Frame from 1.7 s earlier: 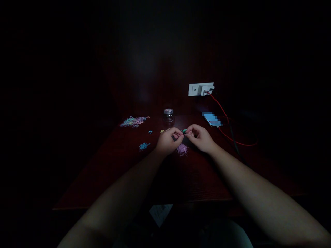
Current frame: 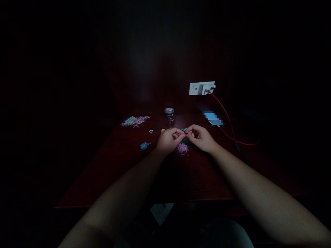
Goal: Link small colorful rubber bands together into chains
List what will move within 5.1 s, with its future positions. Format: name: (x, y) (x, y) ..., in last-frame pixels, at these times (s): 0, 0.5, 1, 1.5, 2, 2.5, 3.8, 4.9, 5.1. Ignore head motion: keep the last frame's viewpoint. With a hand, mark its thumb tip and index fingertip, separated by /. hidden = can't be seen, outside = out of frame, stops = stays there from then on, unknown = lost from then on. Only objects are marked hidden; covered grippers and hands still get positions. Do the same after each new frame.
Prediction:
small pink rubber band: (186, 134) (186, 134) (186, 135) (186, 134) (185, 134) (185, 135) (195, 131) hidden hidden
right hand: (186, 137)/(186, 134) (186, 136)/(187, 136) (188, 136)/(190, 135) (189, 136)/(190, 135) (185, 136)/(187, 135) (186, 136)/(188, 136) (197, 133)/(198, 133) (196, 142)/(202, 134) (198, 144)/(201, 138)

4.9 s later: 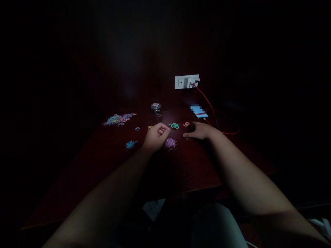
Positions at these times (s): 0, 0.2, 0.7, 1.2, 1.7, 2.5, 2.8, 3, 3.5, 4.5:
small purple rubber band: hidden hidden hidden hidden hidden hidden (114, 127) (112, 127) (151, 118) (164, 128)
left hand: (170, 130)/(168, 132) (170, 130)/(168, 132) (169, 130)/(168, 132) (143, 124)/(143, 126) (115, 140)/(111, 135) (124, 131)/(121, 126) (117, 130)/(118, 128) (112, 129)/(113, 127) (150, 119)/(148, 117) (163, 131)/(162, 127)
right hand: (184, 136)/(189, 128) (186, 138)/(188, 132) (185, 137)/(190, 134) (185, 133)/(190, 133) (178, 128)/(180, 129) (176, 127)/(178, 129) (177, 126)/(179, 128) (176, 127)/(178, 129) (175, 129)/(175, 131) (168, 128)/(167, 129)

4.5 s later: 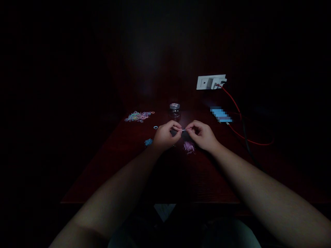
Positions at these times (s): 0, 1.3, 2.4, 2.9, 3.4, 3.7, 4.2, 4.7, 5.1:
left hand: (182, 132)/(182, 128) (182, 133)/(183, 134) (182, 133)/(182, 133) (182, 132)/(183, 132) (183, 134)/(183, 134) (183, 134)/(183, 135) (183, 136)/(183, 137) (183, 136)/(182, 137) (182, 133)/(181, 134)

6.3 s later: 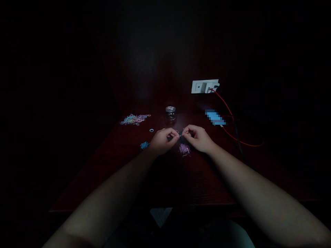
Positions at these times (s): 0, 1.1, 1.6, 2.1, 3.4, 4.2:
small purple rubber band: (180, 135) (184, 139) (185, 140) (187, 152) hidden hidden
left hand: (178, 137)/(178, 137) (182, 156)/(179, 158) (176, 156)/(176, 156) (178, 147)/(177, 149) (177, 147)/(176, 147) (181, 147)/(179, 146)
right hand: (183, 135)/(183, 136) (186, 140)/(184, 142) (187, 141)/(187, 142) (189, 160)/(194, 157) (188, 138)/(191, 144) (186, 142)/(188, 145)

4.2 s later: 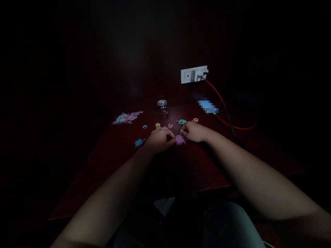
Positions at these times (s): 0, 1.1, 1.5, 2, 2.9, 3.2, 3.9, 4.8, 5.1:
small lilac rubber band: hidden hidden hidden hidden (148, 121) (172, 125) (173, 126) stops
left hand: (176, 140)/(175, 139) (129, 126)/(130, 124) (131, 126)/(131, 123) (128, 125)/(129, 123) (148, 121)/(144, 122) (172, 126)/(169, 124) (172, 129)/(169, 125) stops
right hand: (181, 134)/(183, 138) (182, 127)/(183, 131) (180, 127)/(183, 131) (181, 126)/(182, 130) (177, 126)/(176, 128) (174, 127)/(172, 125) (175, 127)/(174, 126) (174, 129)/(174, 130) (175, 128)/(176, 130)

